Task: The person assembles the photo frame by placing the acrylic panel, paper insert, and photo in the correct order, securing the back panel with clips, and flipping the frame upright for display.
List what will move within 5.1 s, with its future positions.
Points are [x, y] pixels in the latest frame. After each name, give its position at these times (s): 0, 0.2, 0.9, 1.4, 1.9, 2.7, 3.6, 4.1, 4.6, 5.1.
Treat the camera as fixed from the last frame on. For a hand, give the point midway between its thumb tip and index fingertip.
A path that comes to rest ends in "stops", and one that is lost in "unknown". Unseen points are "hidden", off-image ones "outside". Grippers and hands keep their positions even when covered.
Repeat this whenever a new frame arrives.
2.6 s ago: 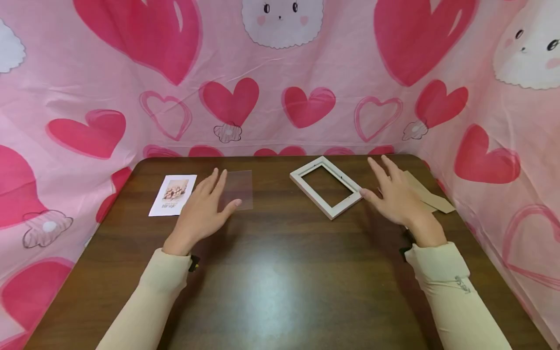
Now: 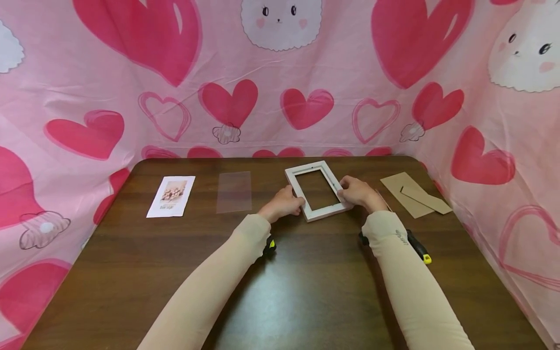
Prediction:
white picture frame: [318, 190] [315, 191] [306, 196] [298, 202] [291, 205] stops
left hand: [300, 197] [296, 199] [285, 204] [275, 205] [268, 207] [265, 208] [265, 207] [243, 198] [222, 202] [212, 205]
right hand: [341, 190] [338, 192] [329, 203] [319, 210] [312, 214] stops

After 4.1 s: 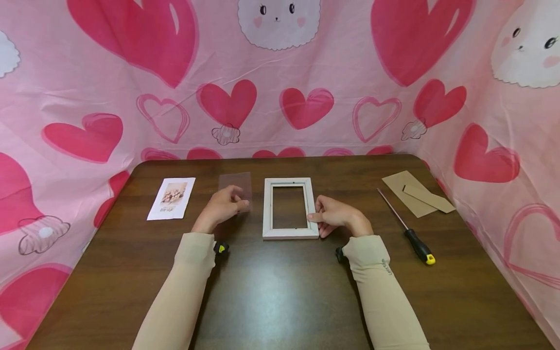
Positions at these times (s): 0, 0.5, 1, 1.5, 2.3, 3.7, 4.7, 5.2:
clear acrylic panel: [235, 193] [235, 193] [232, 195] [231, 196] [232, 195] [228, 191] [231, 185] [256, 182]
left hand: [243, 199] [223, 204] [212, 206] [213, 207] [222, 204] [231, 200] [217, 182] [239, 183]

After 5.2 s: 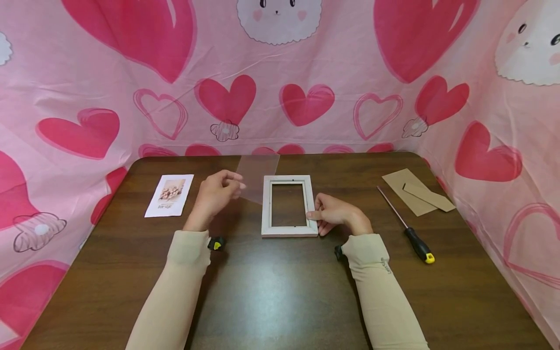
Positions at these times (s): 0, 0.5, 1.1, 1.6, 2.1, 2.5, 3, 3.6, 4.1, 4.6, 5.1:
clear acrylic panel: [255, 180] [274, 179] [287, 195] [288, 198] [288, 201] [288, 203] [288, 203] [288, 203] [288, 203] [294, 203] [294, 203]
left hand: [238, 181] [260, 188] [275, 202] [274, 204] [276, 208] [274, 202] [276, 202] [278, 205] [278, 208] [264, 195] [205, 176]

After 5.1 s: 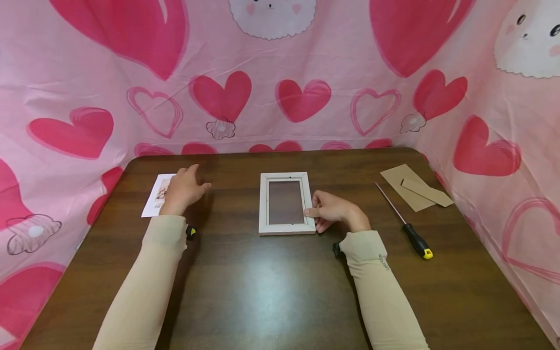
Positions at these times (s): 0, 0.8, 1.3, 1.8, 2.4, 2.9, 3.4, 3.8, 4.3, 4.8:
printed paper photo: [162, 193] [171, 192] [175, 190] [197, 171] [230, 183] [256, 185] [276, 195] [281, 197] [284, 200] [285, 202]
left hand: [201, 175] [176, 195] [180, 194] [188, 180] [214, 167] [236, 169] [261, 181] [269, 188] [272, 193] [276, 196]

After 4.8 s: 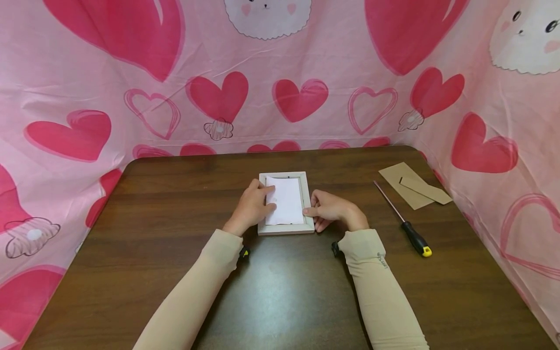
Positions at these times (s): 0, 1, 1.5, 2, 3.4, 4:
left hand: [274, 196] [275, 196] [272, 194] [258, 189] [258, 197] [258, 198]
right hand: [308, 212] [308, 212] [308, 212] [308, 212] [308, 212] [376, 173]

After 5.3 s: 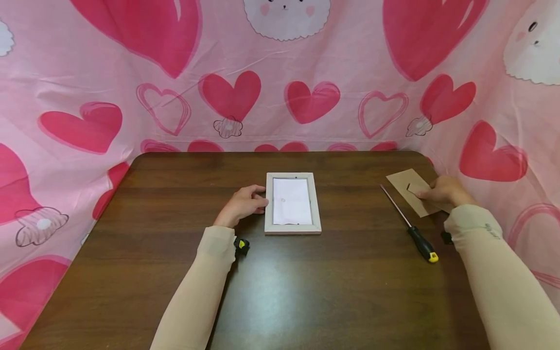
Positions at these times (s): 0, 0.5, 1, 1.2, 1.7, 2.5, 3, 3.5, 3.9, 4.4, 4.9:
brown back panel with stand: [418, 193] [421, 189] [413, 174] [410, 168] [354, 168] [301, 188] [293, 194] [290, 196] stops

